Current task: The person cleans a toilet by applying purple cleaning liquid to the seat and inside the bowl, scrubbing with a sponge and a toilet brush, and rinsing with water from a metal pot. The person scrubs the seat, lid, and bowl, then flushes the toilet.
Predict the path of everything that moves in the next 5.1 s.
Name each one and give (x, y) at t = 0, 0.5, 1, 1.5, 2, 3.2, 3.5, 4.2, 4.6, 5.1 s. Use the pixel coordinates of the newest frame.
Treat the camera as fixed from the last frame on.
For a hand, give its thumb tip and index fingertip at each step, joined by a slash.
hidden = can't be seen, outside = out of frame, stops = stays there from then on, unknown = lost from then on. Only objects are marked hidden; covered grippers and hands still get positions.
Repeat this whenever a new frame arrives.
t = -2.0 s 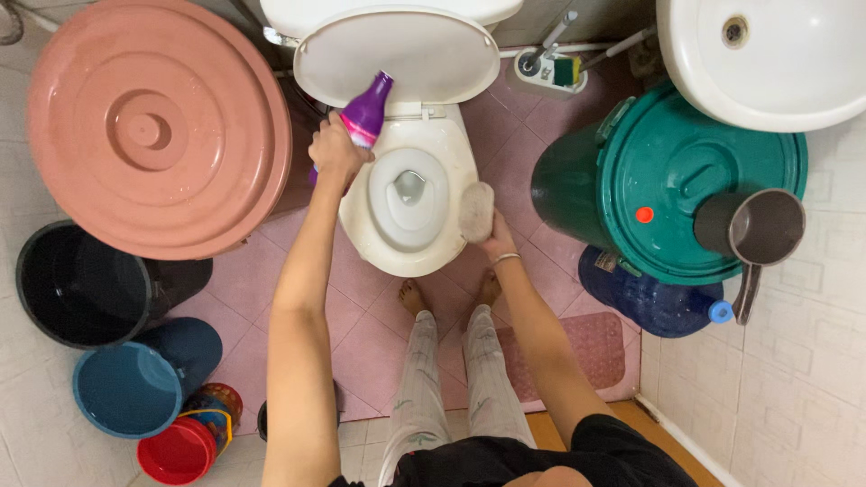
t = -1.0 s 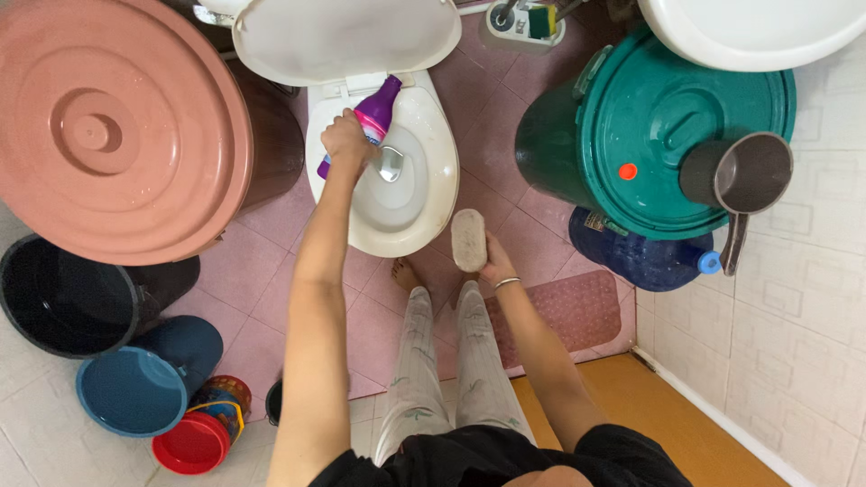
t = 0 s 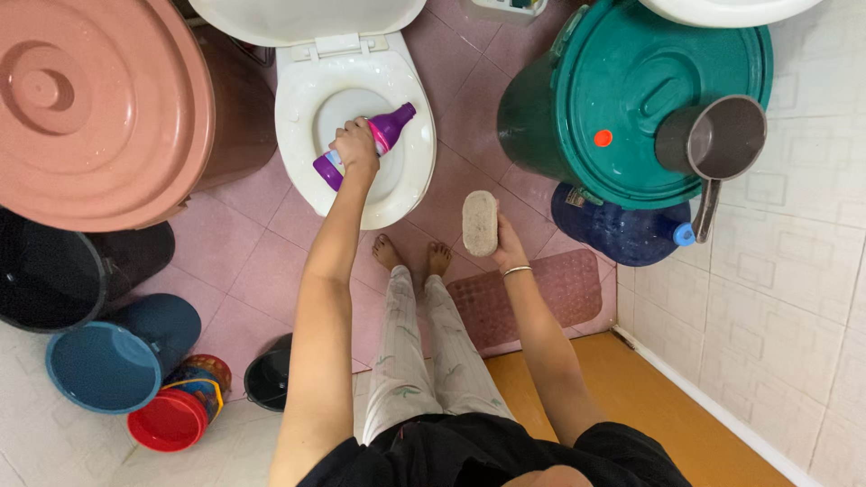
purple cleaner bottle: (365, 146) (385, 187) (379, 229) (344, 254) (309, 222) (286, 120) (308, 105) (399, 145) (397, 224) (361, 250)
oval scrubbing sponge with pink handle: (479, 223) (495, 228) (492, 219) (475, 199) (422, 186) (445, 166) (458, 170) (511, 181) (510, 172) (479, 169)
left hand: (370, 161)/(356, 125) (384, 193)/(379, 171) (379, 230)/(372, 212) (344, 247)/(336, 236) (327, 237)/(293, 217) (316, 144)/(271, 109) (338, 131)/(294, 97) (401, 137)/(396, 124) (402, 232)/(393, 209) (385, 264)/(345, 250)
right hand: (499, 204)/(480, 202) (515, 207)/(494, 206) (508, 195)/(488, 196) (489, 176)/(471, 177) (427, 158)/(411, 166) (458, 139)/(442, 146) (474, 143)/(457, 149) (532, 157)/(512, 157) (528, 147)/(511, 149) (492, 141)/(473, 148)

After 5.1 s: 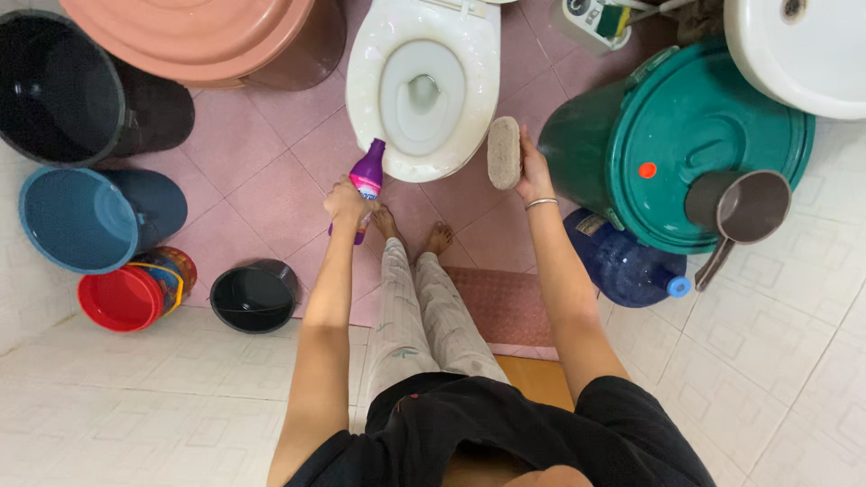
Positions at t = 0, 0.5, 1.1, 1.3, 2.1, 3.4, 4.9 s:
purple cleaner bottle: (360, 187) (379, 109) (629, 85) (700, 115) (706, 153) stops
oval scrubbing sponge with pink handle: (503, 152) (484, 144) (547, 165) (544, 199) (537, 199) (378, 72) outside
left hand: (379, 209)/(345, 182) (398, 133)/(365, 92) (614, 120)/(633, 53) (672, 142)/(704, 89) (661, 138)/(707, 83) (372, 102)/(364, 87) (400, 48)/(383, 16)
right hand: (526, 129)/(506, 130) (513, 126)/(494, 126) (572, 171)/(564, 151) (563, 205)/(557, 185) (562, 200)/(551, 185) (380, 68)/(375, 59) outside

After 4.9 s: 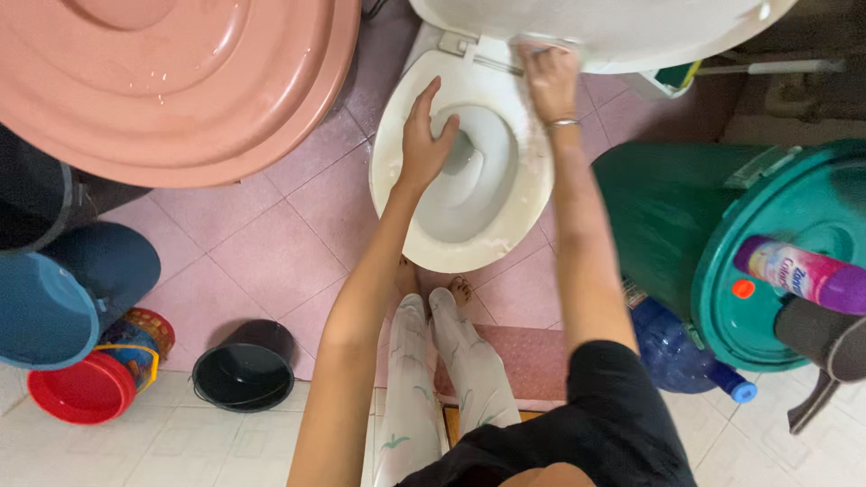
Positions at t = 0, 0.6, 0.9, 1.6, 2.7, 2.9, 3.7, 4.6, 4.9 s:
oval scrubbing sponge with pink handle: (545, 50) (610, 30) outside outside outside outside (499, 16) outside outside
left hand: (455, 118)/(437, 79) (480, 113)/(463, 75) (472, 113)/(457, 74) (445, 120)/(428, 84) (448, 117)/(434, 80) (445, 117)/(430, 81) (438, 128)/(424, 96) (492, 128)/(485, 90) (507, 131)/(499, 94)
right hand: (527, 54)/(518, 37) (587, 51)/(578, 23) (472, 5)/outside (458, 4)/outside outside (457, 11)/outside (481, 35)/(475, 12) outside outside

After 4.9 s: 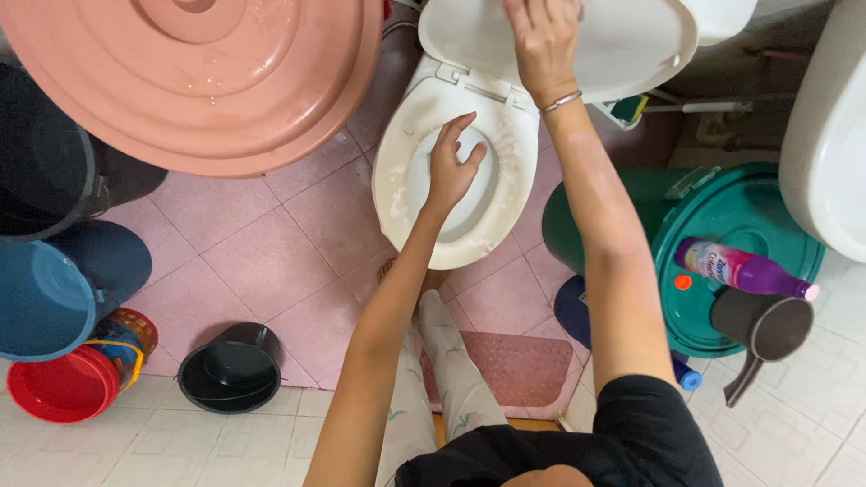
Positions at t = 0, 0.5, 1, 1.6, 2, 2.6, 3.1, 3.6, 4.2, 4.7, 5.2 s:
oval scrubbing sponge with pink handle: (548, 5) (608, 34) (575, 35) (623, 64) (592, 79) (500, 88) (512, 92) (511, 88) (528, 96) (542, 114) (490, 85)
left hand: (482, 146)/(475, 114) (491, 153)/(485, 123) (493, 156)/(487, 126) (503, 159)/(498, 131) (491, 159)/(486, 131) (434, 160)/(425, 135) (436, 161)/(427, 136) (438, 162)/(430, 138) (443, 158)/(434, 134) (448, 153)/(439, 130) (449, 152)/(442, 129)
right hand: (513, 14)/outside (586, 18)/(602, 17) (562, 22)/(572, 31) (627, 45)/(665, 41) (605, 63)/(626, 68) (489, 87)/(508, 82) (496, 85)/(513, 82) (488, 86)/(507, 83) (520, 93)/(533, 94) (533, 104)/(550, 95) (485, 77)/(492, 79)

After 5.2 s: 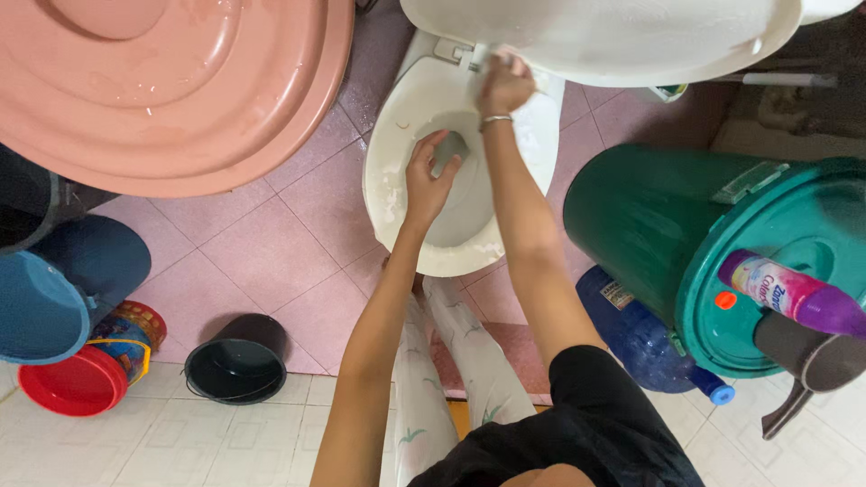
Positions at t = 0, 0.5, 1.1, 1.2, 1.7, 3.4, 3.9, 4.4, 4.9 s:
oval scrubbing sponge with pink handle: (503, 61) (447, 43) (422, 49) (420, 53) (519, 66) hidden (483, 58) (440, 80) (428, 83)
left hand: (457, 157)/(448, 129) (433, 162)/(423, 135) (422, 149)/(409, 122) (424, 150)/(411, 122) (445, 157)/(434, 130) (456, 176)/(452, 144) (432, 182)/(425, 151) (405, 187)/(396, 156) (368, 195)/(354, 167)
right hand: (498, 52)/(506, 53) (437, 29)/(445, 29) (431, 21)/(432, 14) (426, 30)/(434, 16) (493, 65)/(515, 55) unknown

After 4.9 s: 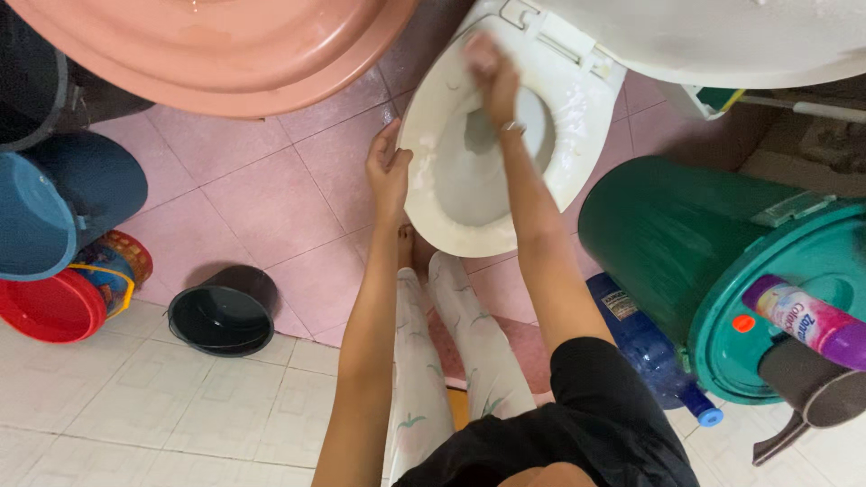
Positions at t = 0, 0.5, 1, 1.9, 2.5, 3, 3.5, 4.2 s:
oval scrubbing sponge with pink handle: (482, 53) (441, 82) (435, 86) (440, 193) (449, 221) (441, 187) (438, 176) (474, 60)
left hand: (408, 153)/(399, 121) (407, 165)/(398, 135) (413, 168)/(403, 140) (396, 178)/(385, 152) (401, 205)/(391, 179) (415, 218)/(406, 192) (418, 215)/(410, 190) (415, 200)/(409, 173)
right hand: (487, 60)/(470, 51) (434, 108)/(426, 90) (425, 112)/(418, 101) (424, 203)/(420, 198) (437, 234)/(432, 228) (437, 197)/(439, 179) (432, 177)/(437, 163) (477, 71)/(480, 49)

